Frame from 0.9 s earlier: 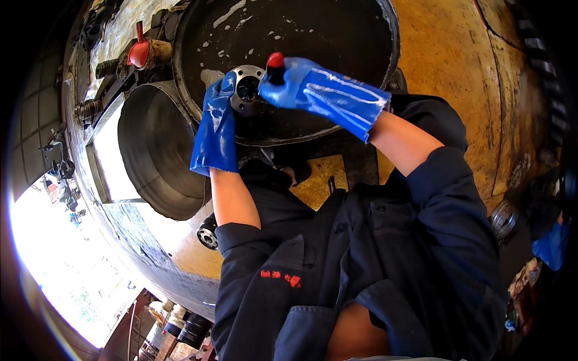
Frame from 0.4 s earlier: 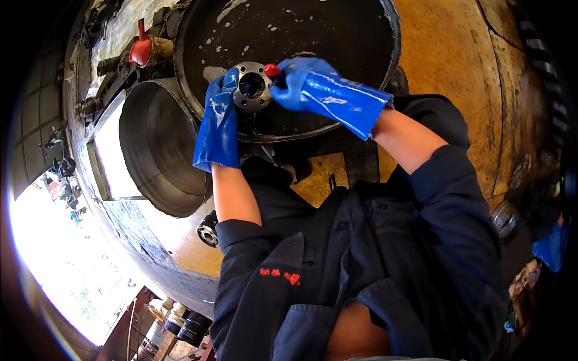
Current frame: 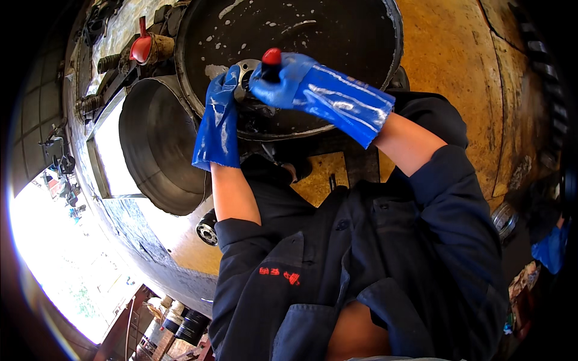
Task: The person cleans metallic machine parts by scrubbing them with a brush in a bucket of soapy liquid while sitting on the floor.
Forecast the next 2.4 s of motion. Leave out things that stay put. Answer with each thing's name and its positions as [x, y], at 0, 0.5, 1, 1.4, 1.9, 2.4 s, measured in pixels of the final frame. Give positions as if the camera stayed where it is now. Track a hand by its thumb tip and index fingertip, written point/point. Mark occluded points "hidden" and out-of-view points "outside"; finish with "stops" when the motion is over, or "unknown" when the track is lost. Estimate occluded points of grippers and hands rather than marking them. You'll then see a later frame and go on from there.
metal flanged cylindrical part: [247, 82] [245, 86] [249, 89] [252, 85] [252, 87] [267, 80]
brush with red-tipped black handle: [271, 67] [256, 74] [258, 64] [293, 54] [284, 99] [268, 29]
left hand: [232, 68]/[241, 74] [236, 66]/[243, 74] [234, 68]/[238, 74] [232, 70]/[240, 76] [232, 68]/[245, 71] [247, 64]/[244, 69]
right hand: [259, 88]/[267, 88] [253, 86]/[265, 86] [254, 85]/[262, 83] [282, 60]/[289, 57] [251, 90]/[252, 78] [271, 64]/[267, 61]

